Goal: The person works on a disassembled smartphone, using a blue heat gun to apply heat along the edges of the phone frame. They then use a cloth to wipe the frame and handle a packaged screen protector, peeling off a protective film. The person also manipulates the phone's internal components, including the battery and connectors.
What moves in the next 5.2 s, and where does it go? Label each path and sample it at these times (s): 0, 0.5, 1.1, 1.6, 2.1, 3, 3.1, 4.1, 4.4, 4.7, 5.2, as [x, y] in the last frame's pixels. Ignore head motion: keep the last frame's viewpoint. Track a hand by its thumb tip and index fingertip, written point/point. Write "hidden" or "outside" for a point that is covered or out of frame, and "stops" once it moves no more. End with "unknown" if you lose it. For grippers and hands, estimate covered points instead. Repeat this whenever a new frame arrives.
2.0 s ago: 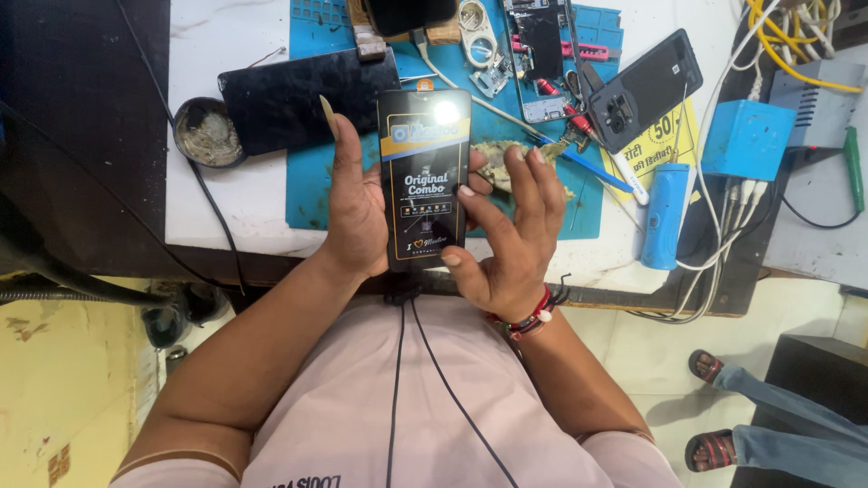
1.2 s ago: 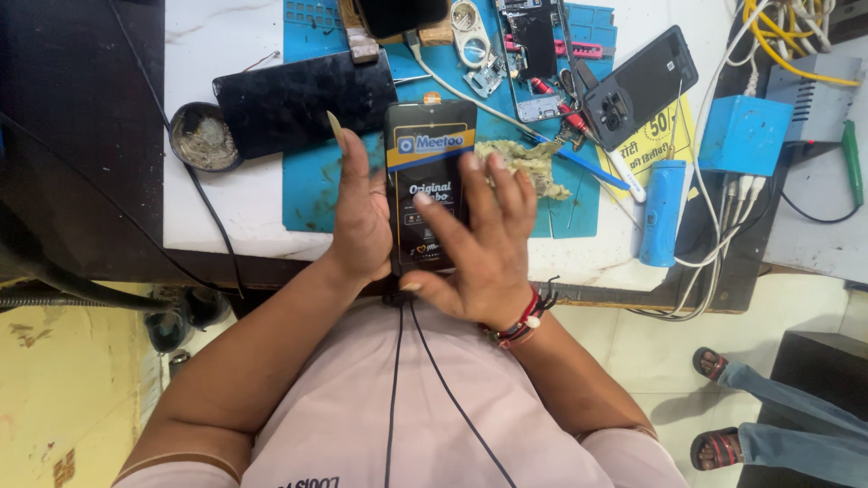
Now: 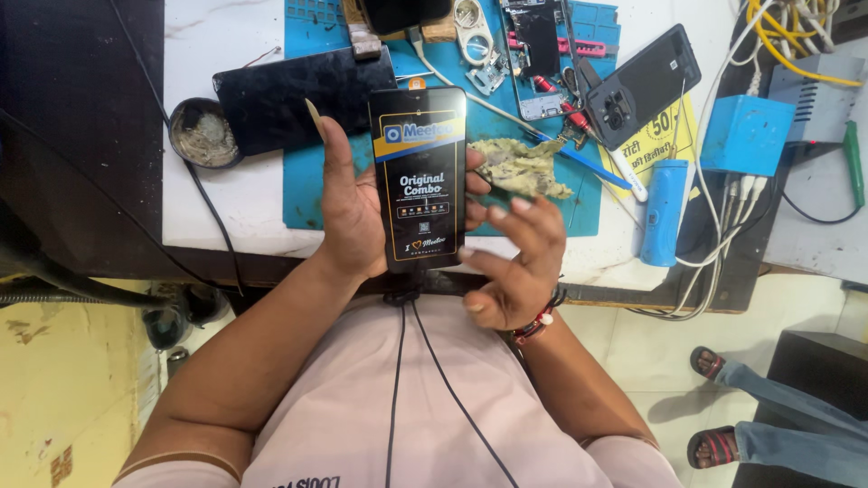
smartphone with printed screen film and exposed battery: [419, 178] [416, 177] [417, 175] [431, 190] [433, 193] [435, 194] [438, 194] [431, 193] [432, 191] [440, 199] [439, 198]
left hand: [312, 127]/[465, 158] [308, 124]/[457, 146] [304, 125]/[458, 146] [325, 137]/[465, 147] [328, 142]/[467, 148] [334, 141]/[475, 146] [336, 140]/[476, 147] [325, 139]/[468, 153] [331, 138]/[457, 149] [342, 148]/[469, 155] [341, 147]/[473, 159]
right hand: [460, 303]/[464, 252] [430, 321]/[436, 262] [450, 295]/[458, 242] [432, 233]/[480, 124] [440, 232]/[485, 142] [447, 224]/[495, 131] [445, 224]/[490, 133] [445, 244]/[479, 181] [430, 259]/[459, 204] [436, 238]/[470, 152] [460, 231]/[493, 146]

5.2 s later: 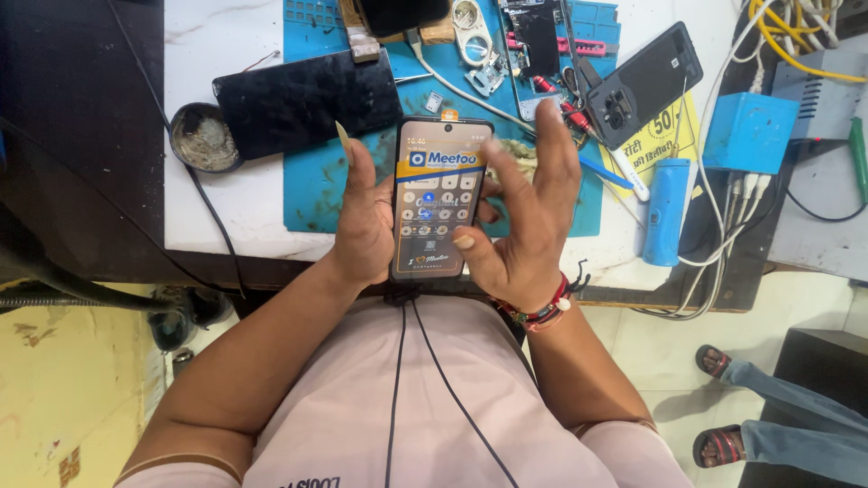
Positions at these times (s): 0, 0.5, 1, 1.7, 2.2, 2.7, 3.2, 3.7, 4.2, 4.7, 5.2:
smartphone with printed screen film and exposed battery: [438, 199] [432, 192] [430, 188] [471, 147] [401, 172] [388, 205] [396, 195] stops
small teal circuit board: hidden hidden hidden hidden [457, 122] [457, 122] [457, 123] [470, 160] [468, 170] [464, 177] [464, 178]
black phone display panel: [306, 103] [306, 103] [306, 103] [306, 103] [306, 103] [306, 103] [311, 80] stops
left hand: [339, 149]/[472, 160] [328, 140]/[465, 153] [323, 138]/[468, 145] [274, 151]/[403, 91] [178, 209]/[291, 135] [404, 240]/[384, 179] [426, 244]/[404, 155] [443, 247]/[433, 185] [445, 242]/[438, 204] stops
right hand: [459, 233]/[492, 147] [444, 297]/[453, 229] [495, 236]/[515, 193] [515, 196]/[502, 180] [455, 207]/[455, 183] [475, 203]/[479, 183] [472, 132]/[469, 111] [474, 175]/[482, 164] [479, 176]/[486, 171] [475, 183]/[480, 178] [474, 187]/[477, 181]

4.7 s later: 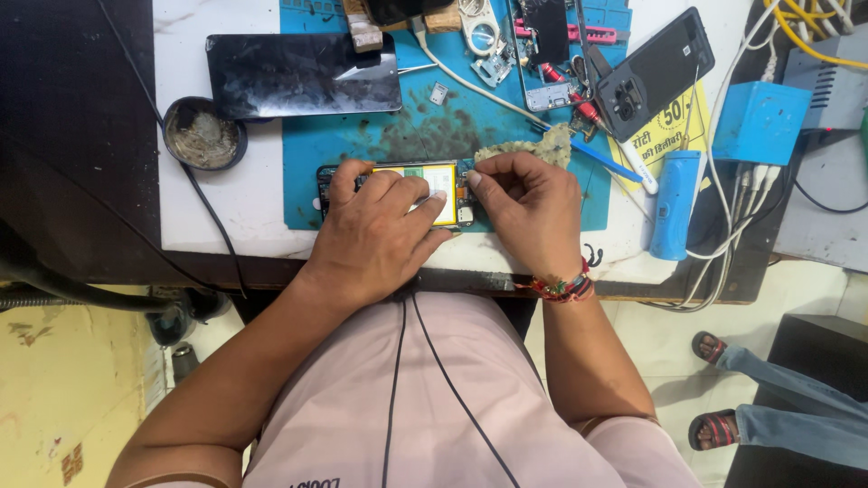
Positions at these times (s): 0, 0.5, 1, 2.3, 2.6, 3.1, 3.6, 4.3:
left hand: [448, 236]/[439, 202] [447, 236]/[438, 202] [459, 235]/[459, 180] [460, 233]/[450, 206] [460, 232]/[453, 206] [462, 233]/[455, 204] [461, 232]/[466, 193] [459, 231]/[467, 194]
right hand: [478, 177]/[482, 171] [477, 181]/[480, 174] [483, 188]/[493, 183] [472, 185]/[497, 193] stops

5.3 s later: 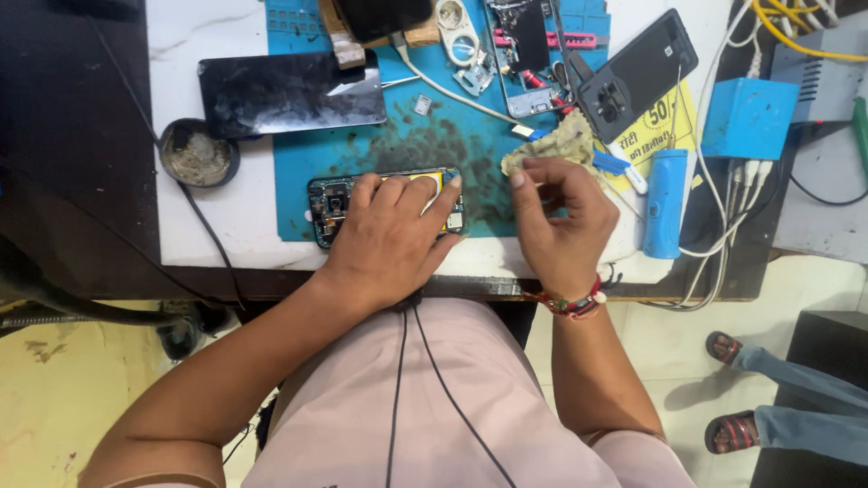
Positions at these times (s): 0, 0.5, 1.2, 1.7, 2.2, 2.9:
smartphone with printed screen film and exposed battery: [387, 206] [386, 202] [385, 192] [400, 188] [394, 191] [403, 194]
hollow phone midframe: [523, 42] [523, 42] [551, 37] [499, 75] [515, 77] [511, 91]
crumpled yellowish cloth: [555, 148] [565, 147] [537, 157] stops
left hand: [458, 239]/[456, 181] [459, 233]/[453, 168] [389, 236]/[364, 151] [413, 231]/[366, 124] [428, 230]/[393, 160] [457, 233]/[455, 159]
right hand: [518, 171]/[529, 176] [502, 170]/[519, 163] [537, 93]/[612, 50] [531, 160]/[569, 117] [534, 158]/[571, 121] [529, 161]/[568, 125]

